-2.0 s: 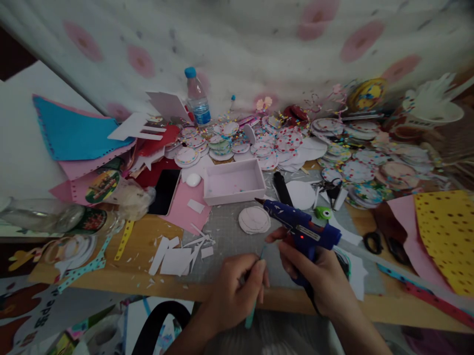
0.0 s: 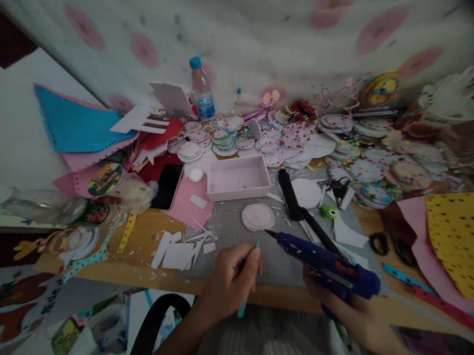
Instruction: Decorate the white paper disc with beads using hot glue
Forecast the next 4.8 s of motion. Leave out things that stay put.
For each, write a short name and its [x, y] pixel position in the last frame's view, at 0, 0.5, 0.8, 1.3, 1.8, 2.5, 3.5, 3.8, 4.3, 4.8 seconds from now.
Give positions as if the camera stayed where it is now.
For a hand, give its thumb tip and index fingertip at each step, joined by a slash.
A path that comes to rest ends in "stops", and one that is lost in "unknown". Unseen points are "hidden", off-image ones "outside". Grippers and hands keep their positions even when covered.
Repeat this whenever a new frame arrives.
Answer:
blue hot glue gun: [332, 270] [354, 268] [369, 266] [399, 263] stops
teal tweezers: [248, 281] [233, 277] [235, 278] [264, 277] [271, 259] [266, 254] [273, 250] [269, 253] stops
tiny teal bead: [257, 243] [251, 234] [252, 234] [255, 236] [255, 231] [250, 228] [256, 228] [250, 228] stops
left hand: [259, 248]/[257, 276] [250, 242]/[242, 272] [250, 241]/[244, 272] [260, 247]/[257, 271] [250, 234]/[249, 253] [237, 245]/[250, 224] stops

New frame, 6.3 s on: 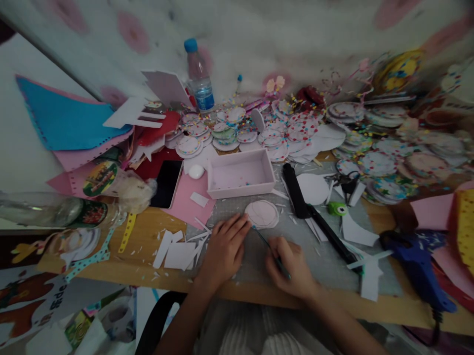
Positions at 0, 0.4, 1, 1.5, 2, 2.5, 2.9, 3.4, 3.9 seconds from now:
teal tweezers: [273, 252] [335, 258] [292, 206] [269, 193] [275, 190] [317, 221] [298, 248] [312, 262] [310, 261]
shallow white bead box: [240, 174] [240, 174] [240, 183] [241, 185] [239, 182] [237, 177] stops
tiny light blue bead: hidden hidden hidden hidden hidden hidden [248, 232] [257, 245] [256, 243]
left hand: [240, 243]/[254, 225] [226, 204]/[225, 187] [222, 208]/[229, 208] [223, 208]/[230, 209] [222, 206]/[229, 208] [234, 206]/[234, 191] [242, 231]/[247, 238] [247, 243]/[254, 252] [249, 243]/[255, 251]
right hand: [271, 255]/[275, 263] [322, 254]/[323, 244] [279, 203]/[275, 202] [265, 192]/[264, 195] [268, 191]/[278, 195] [296, 218]/[322, 228] [289, 246]/[316, 257] [299, 257]/[333, 265] [299, 255]/[333, 266]

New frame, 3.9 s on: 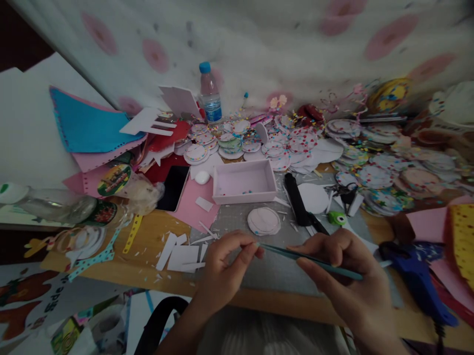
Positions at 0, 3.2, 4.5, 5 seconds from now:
blue hot glue gun: [413, 274] hidden [342, 287] [366, 282]
teal tweezers: [311, 261] [257, 282] [259, 280] [254, 294]
tiny light blue bead: [261, 245] [266, 251] [268, 252] [256, 243]
left hand: [254, 244]/[259, 252] [267, 268]/[261, 296] [269, 271]/[262, 297] [259, 257]/[256, 293]

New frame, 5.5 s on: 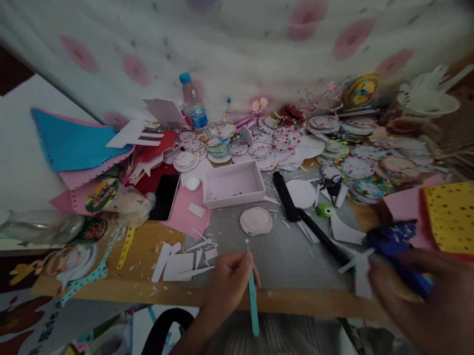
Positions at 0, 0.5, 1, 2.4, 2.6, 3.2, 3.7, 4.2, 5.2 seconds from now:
blue hot glue gun: [376, 265] [400, 258] stops
teal tweezers: [252, 290] [270, 271] [281, 265] [279, 259] [276, 258] [278, 259] [291, 263] [290, 264] [260, 204]
shallow white bead box: [233, 183] [233, 183] [233, 183] [233, 183] [233, 183] [233, 183] [233, 183] [233, 183] [235, 194]
left hand: [254, 252]/[258, 286] [264, 246]/[263, 273] [239, 256]/[250, 236] [240, 255]/[251, 232] [240, 255]/[251, 232] [240, 255]/[251, 232] [233, 243]/[241, 233] [220, 211]/[221, 197] [221, 223]/[229, 216]

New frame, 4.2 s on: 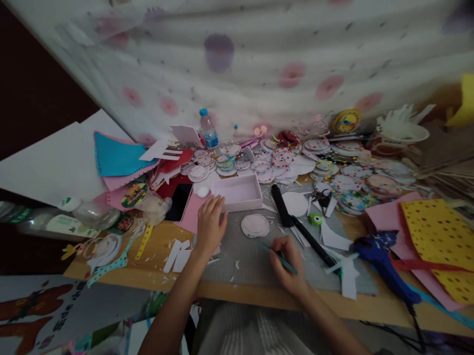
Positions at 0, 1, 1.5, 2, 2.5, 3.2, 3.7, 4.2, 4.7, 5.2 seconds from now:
teal tweezers: [280, 257] [257, 207] [252, 207] [274, 206] [287, 250] [290, 261] [285, 263] stops
tiny turquoise bead: hidden hidden hidden [247, 200] [252, 239] [255, 246] [251, 249] stops
left hand: [225, 212]/[226, 200] [225, 223]/[232, 217] [225, 222]/[233, 217] [223, 215]/[230, 210] [250, 241]/[252, 236] [246, 242]/[254, 247] [249, 243]/[261, 250] [248, 244]/[262, 250] [250, 247]/[252, 253] [248, 247]/[251, 255]
right hand: [272, 251]/[276, 253] [253, 209]/[253, 209] [250, 207]/[252, 208] [267, 204]/[287, 209] [279, 243]/[306, 254] [284, 254]/[309, 267] [280, 258]/[304, 269] [279, 252]/[304, 266] stops

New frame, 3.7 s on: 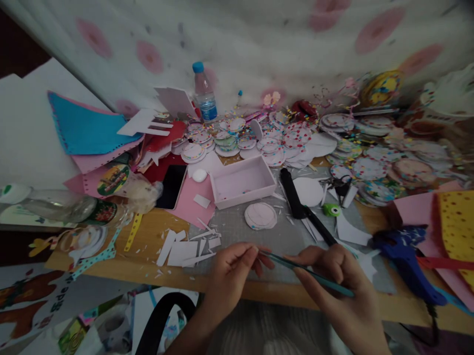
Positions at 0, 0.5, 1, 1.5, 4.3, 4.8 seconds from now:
blue hot glue gun: [404, 260] [404, 260] [404, 260] [404, 260] [367, 256] [305, 257]
teal tweezers: [306, 272] [305, 270] [307, 270] [308, 269] [249, 268] [248, 269]
tiny turquoise bead: [261, 251] [260, 252] [261, 254] [261, 251] [252, 239] [254, 244]
left hand: [259, 246]/[274, 253] [259, 247]/[275, 253] [261, 251]/[262, 256] [257, 249]/[260, 258] [254, 246]/[245, 262] [253, 250]/[241, 262]
right hand: [299, 267]/[333, 283] [300, 261]/[333, 279] [301, 261]/[335, 278] [302, 260]/[335, 278] [333, 264]/[336, 257] [293, 264]/[287, 251]

